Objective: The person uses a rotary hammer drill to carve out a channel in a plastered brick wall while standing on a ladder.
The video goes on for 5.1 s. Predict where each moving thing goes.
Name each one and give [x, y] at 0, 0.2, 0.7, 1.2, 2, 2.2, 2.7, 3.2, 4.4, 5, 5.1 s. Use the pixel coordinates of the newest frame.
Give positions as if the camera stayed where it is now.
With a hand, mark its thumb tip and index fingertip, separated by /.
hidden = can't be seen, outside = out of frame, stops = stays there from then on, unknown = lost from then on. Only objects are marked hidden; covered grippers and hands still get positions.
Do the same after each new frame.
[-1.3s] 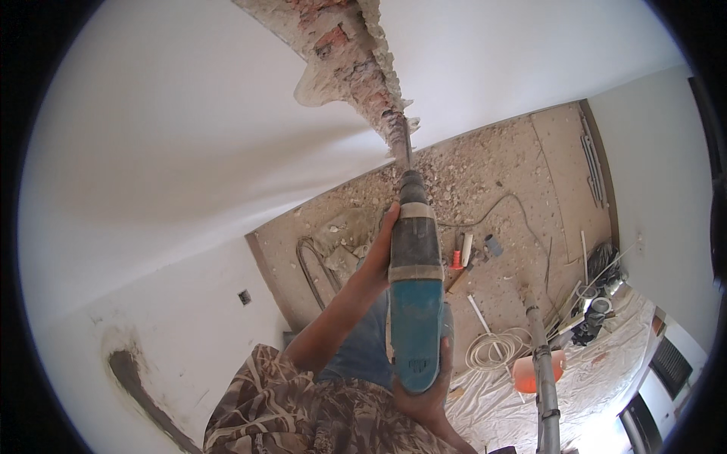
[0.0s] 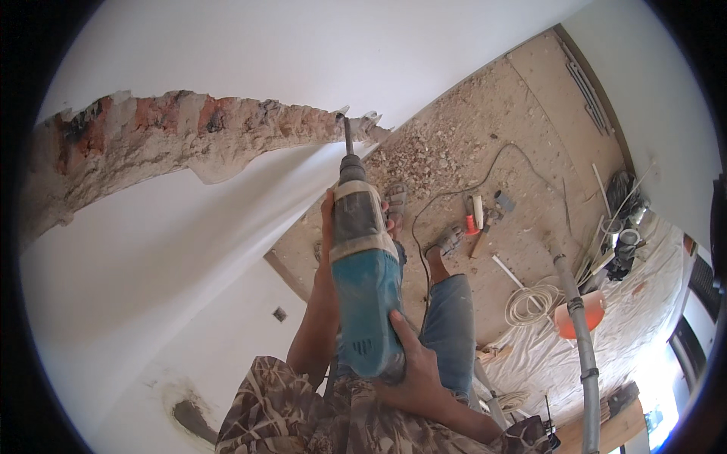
teal and grey rotary hammer drill: [363, 259] [343, 239] [398, 269] [464, 244] [390, 225] [401, 263] [404, 243] [396, 261] [334, 233] [331, 275] [316, 269]
left hand: [322, 192]/[374, 193] [309, 176]/[362, 182] [351, 208]/[403, 214] [396, 188]/[422, 190] [330, 175]/[383, 182] [347, 198]/[393, 208] [348, 184]/[390, 193] [346, 197]/[385, 210] [293, 163]/[352, 174] [300, 199]/[355, 197] [289, 191]/[345, 193]
right hand: [369, 376]/[391, 307] [348, 364]/[364, 283] [409, 380]/[445, 305] [509, 351]/[514, 284] [418, 344]/[438, 259] [423, 366]/[452, 290] [440, 351]/[468, 268] [412, 370]/[445, 299] [337, 378]/[377, 272] [323, 383]/[339, 321] [313, 380]/[321, 319]

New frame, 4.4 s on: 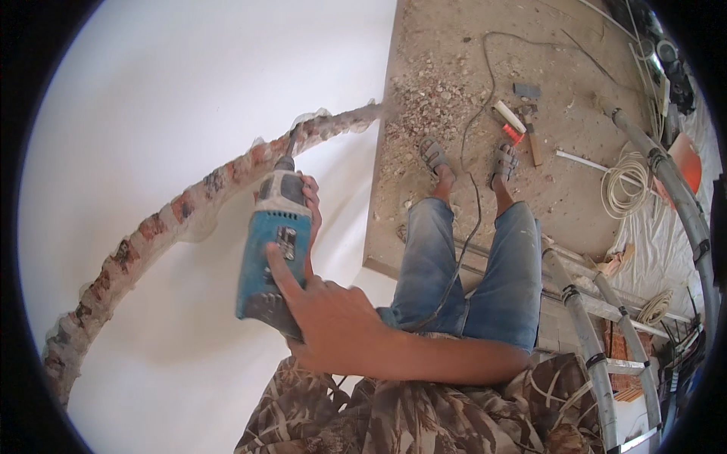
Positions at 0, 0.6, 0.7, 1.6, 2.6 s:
teal and grey rotary hammer drill: [279, 230] [317, 259] [304, 260] [405, 265] [397, 267]
left hand: [255, 199]/[298, 177] [275, 217]/[319, 189] [267, 216]/[312, 191] [366, 240]/[401, 230] [413, 267]/[383, 256]
right hand: [302, 339]/[283, 245] [347, 354]/[329, 295] [336, 353]/[310, 297] [454, 342]/[442, 269] [493, 221]/[489, 192]

